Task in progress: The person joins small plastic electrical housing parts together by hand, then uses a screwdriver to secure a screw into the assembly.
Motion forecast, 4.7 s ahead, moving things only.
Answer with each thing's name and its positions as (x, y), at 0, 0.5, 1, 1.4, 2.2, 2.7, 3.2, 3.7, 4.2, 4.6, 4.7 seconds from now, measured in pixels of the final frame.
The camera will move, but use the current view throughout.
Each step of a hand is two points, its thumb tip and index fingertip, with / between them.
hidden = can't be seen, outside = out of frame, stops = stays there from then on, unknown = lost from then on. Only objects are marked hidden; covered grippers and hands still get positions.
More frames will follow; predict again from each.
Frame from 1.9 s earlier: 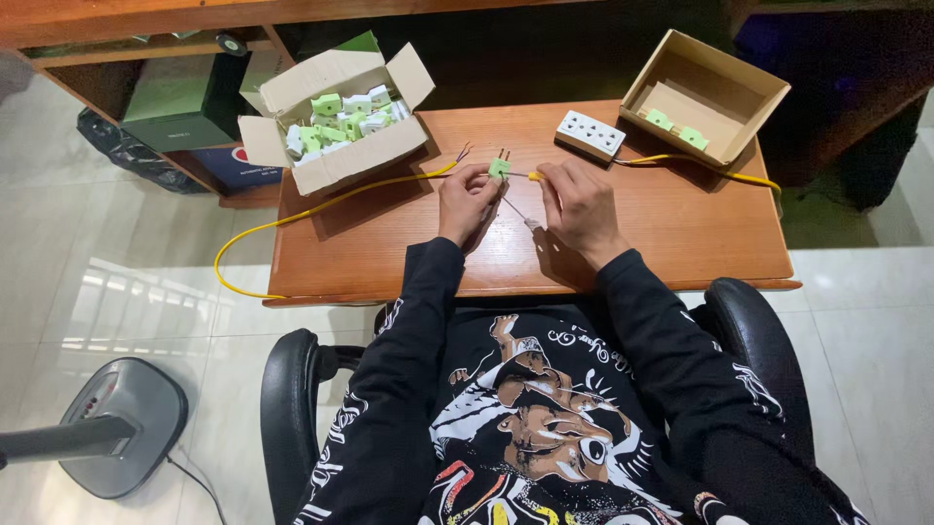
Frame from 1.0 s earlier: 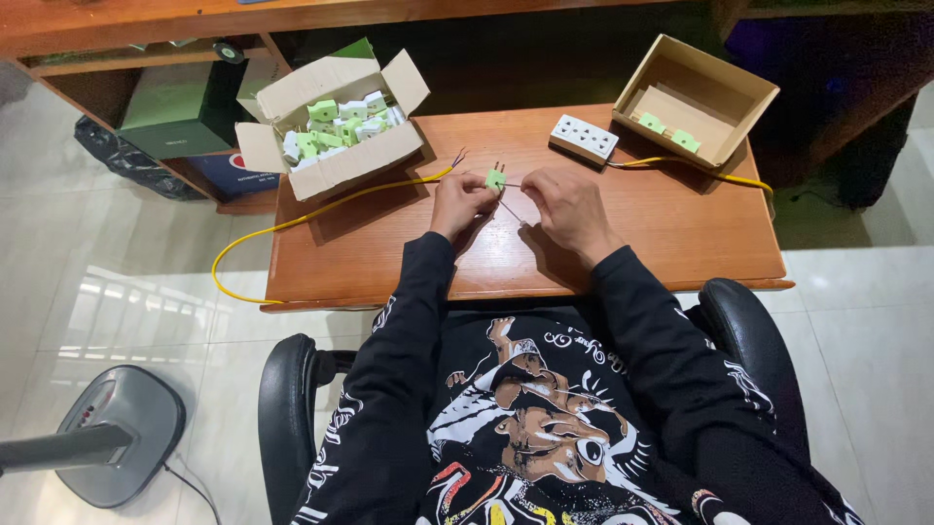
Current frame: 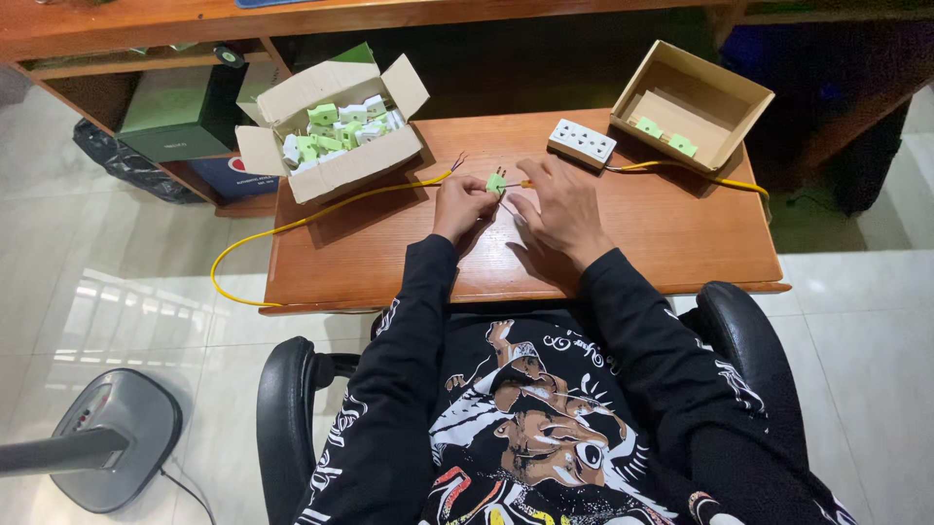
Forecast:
yellow and red screwdriver: (527, 184) (527, 186) (528, 183) (530, 189) (529, 190) (528, 188) (531, 186) (530, 187) (530, 189) (542, 173) (542, 169)
right hand: (511, 194)/(517, 166) (531, 183)/(523, 146) (524, 195)/(520, 155) (526, 194)/(516, 162) (528, 184)/(526, 165) (527, 183)/(521, 159) (531, 192)/(525, 152) (526, 189)/(523, 159) (528, 179)/(523, 162) (546, 168)/(541, 156) (541, 169)/(540, 162)

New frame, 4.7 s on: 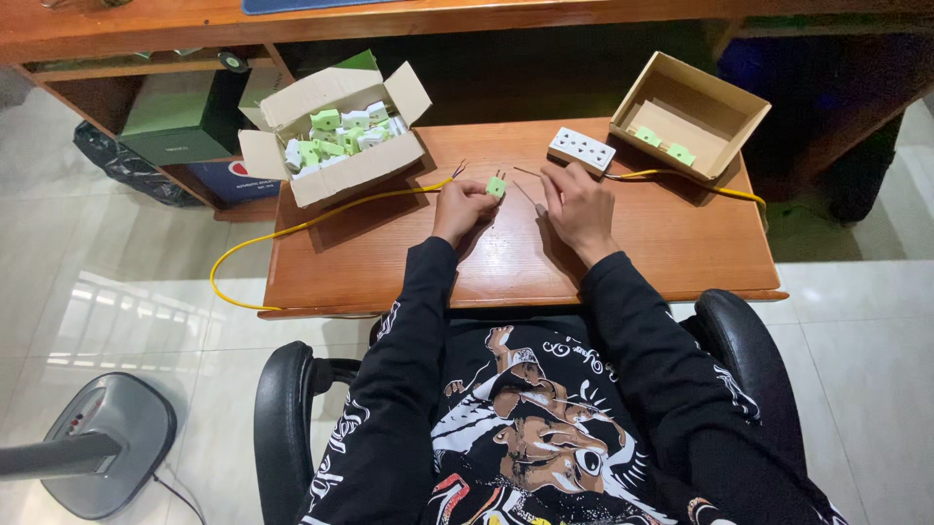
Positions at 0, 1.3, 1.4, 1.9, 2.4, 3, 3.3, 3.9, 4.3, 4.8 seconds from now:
green plug housing half: hidden hidden hidden (490, 185) (488, 183) (490, 187) (488, 197) (486, 192) (474, 197) (481, 201)
left hand: (504, 203)/(497, 194) (487, 188)/(490, 187) (487, 185)/(489, 184) (496, 187)/(495, 177) (490, 185)/(486, 172) (485, 189)/(489, 173) (484, 190)/(493, 180) (475, 184)/(485, 175) (459, 194)/(464, 180) (488, 204)/(491, 185)
right hand: (542, 176)/(541, 170) (491, 200)/(485, 172) (494, 205)/(486, 172) (492, 206)/(491, 169) (502, 201)/(502, 174) (509, 183)/(507, 165) (502, 192)/(490, 174) (507, 192)/(499, 182) (507, 192)/(504, 189) (494, 205)/(489, 198)

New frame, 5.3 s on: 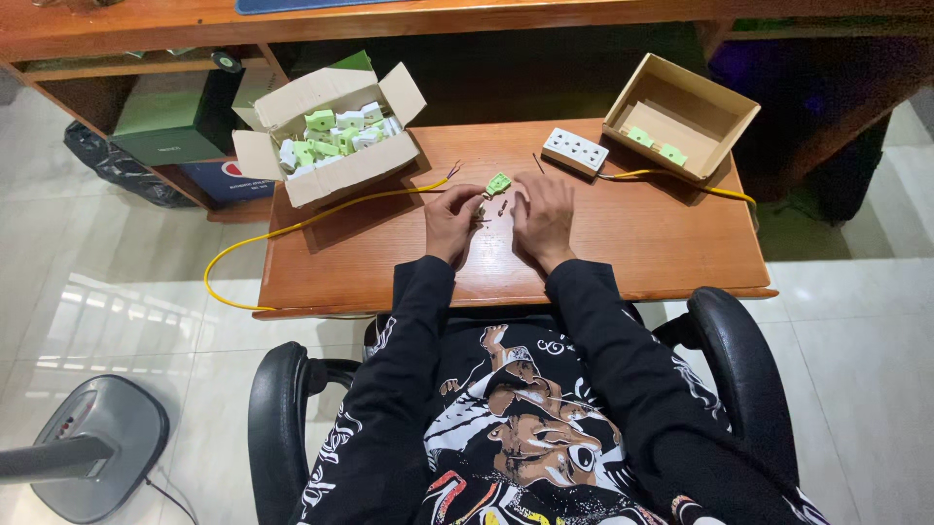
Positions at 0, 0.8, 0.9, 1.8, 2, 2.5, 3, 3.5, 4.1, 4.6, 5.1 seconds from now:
yellow and red screwdriver: (550, 182) (543, 190) (542, 194) (518, 206) (518, 205) (527, 203) stops
right hand: (518, 191)/(514, 177) (538, 201)/(544, 176) (542, 197)/(544, 175) (517, 198)/(516, 203) (518, 198)/(517, 203) (540, 182)/(535, 179) (550, 180)/(534, 186) (535, 190)/(521, 181) (546, 184)/(537, 174) (536, 193)/(532, 171) (539, 192)/(534, 173)

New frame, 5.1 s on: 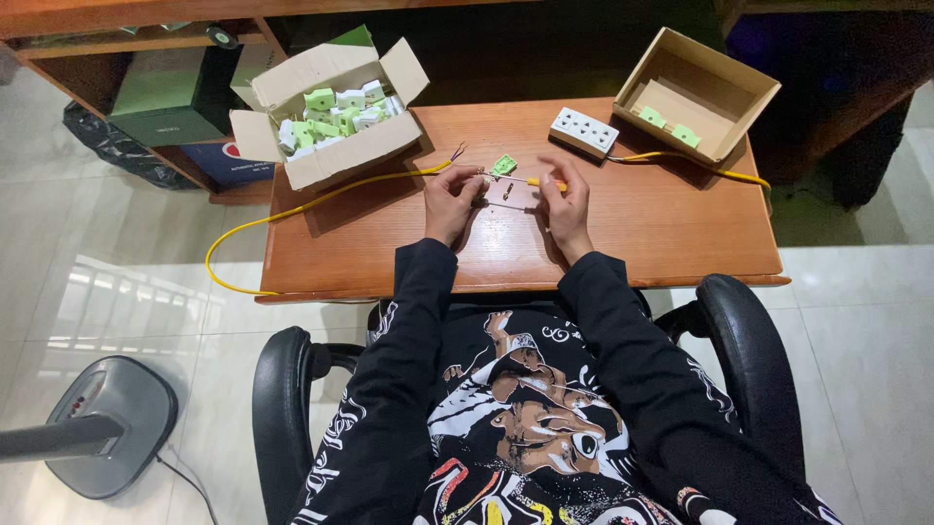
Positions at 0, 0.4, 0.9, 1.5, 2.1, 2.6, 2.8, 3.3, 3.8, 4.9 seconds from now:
yellow and red screwdriver: (528, 181) (530, 176) (529, 180) (530, 181) (530, 181) (550, 175) (548, 176) (547, 178) (542, 183) (531, 179)
small metal plug pin: (485, 175) (485, 175) (484, 176) (485, 177) (484, 174) (491, 183) hidden hidden hidden (496, 195)
small metal plug pin: (508, 191) (508, 191) (508, 191) (508, 191) (508, 191) (508, 191) (508, 191) (510, 195) (497, 181) (488, 173)
left hand: (482, 178)/(481, 166) (484, 179)/(483, 168) (484, 179)/(483, 169) (483, 179)/(483, 169) (483, 178)/(482, 166) (493, 186)/(493, 176) (496, 188)/(497, 178) (511, 198)/(507, 194) (498, 186)/(501, 176) (485, 169)/(476, 134)
right hand: (543, 174)/(539, 154) (540, 178)/(540, 152) (548, 167)/(540, 151) (545, 168)/(537, 154) (553, 167)/(539, 163) (572, 166)/(558, 163) (569, 167)/(557, 163) (571, 167)/(558, 164) (562, 168)/(550, 167) (549, 168)/(538, 168)

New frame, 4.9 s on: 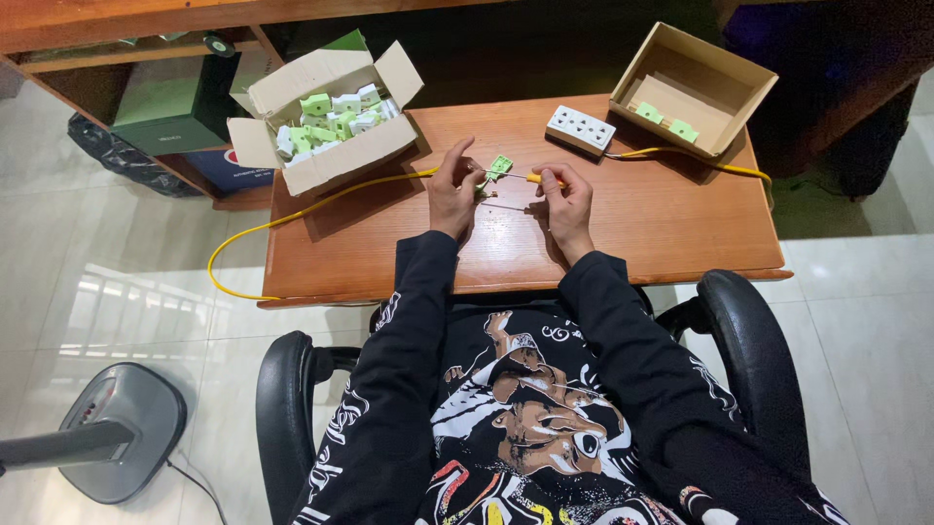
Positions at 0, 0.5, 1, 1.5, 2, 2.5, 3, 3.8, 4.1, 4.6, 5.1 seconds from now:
left hand: (481, 168)/(471, 133) (487, 170)/(480, 152) (487, 175)/(483, 156) (487, 175)/(482, 157) (486, 173)/(484, 156) (489, 175)/(486, 159) (488, 176)/(483, 160) (490, 176)/(484, 160) (485, 173)/(480, 158) (490, 175)/(483, 160) (493, 177)/(486, 162)
right hand: (544, 165)/(533, 166) (546, 164)/(537, 165) (550, 163)/(539, 168) (548, 163)/(537, 171) (556, 165)/(545, 167) (557, 163)/(546, 167) (548, 169)/(537, 168) (548, 174)/(547, 153) (550, 163)/(540, 159) (548, 166)/(547, 154) (548, 176)/(554, 143)

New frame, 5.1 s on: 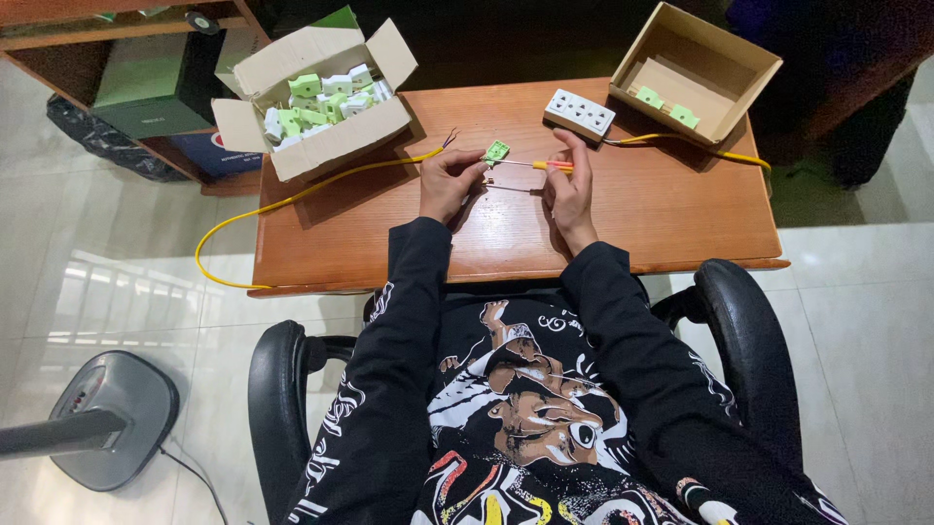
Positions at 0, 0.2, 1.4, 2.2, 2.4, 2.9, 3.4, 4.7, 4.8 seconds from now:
small metal plug pin: (485, 159) (483, 159) (483, 158) (495, 176) stops
left hand: (491, 163)/(485, 147) (487, 162)/(480, 145) (487, 163)/(482, 147) (497, 175)/(493, 161) (503, 184)/(497, 169) (499, 187)/(493, 172) (501, 189)/(498, 172) (501, 177)/(499, 164) (502, 179)/(500, 167)
right hand: (549, 162)/(555, 129) (556, 150)/(545, 138) (539, 161)/(537, 146) (496, 188)/(494, 172) (494, 186)/(492, 176) (499, 178)/(494, 180) stops

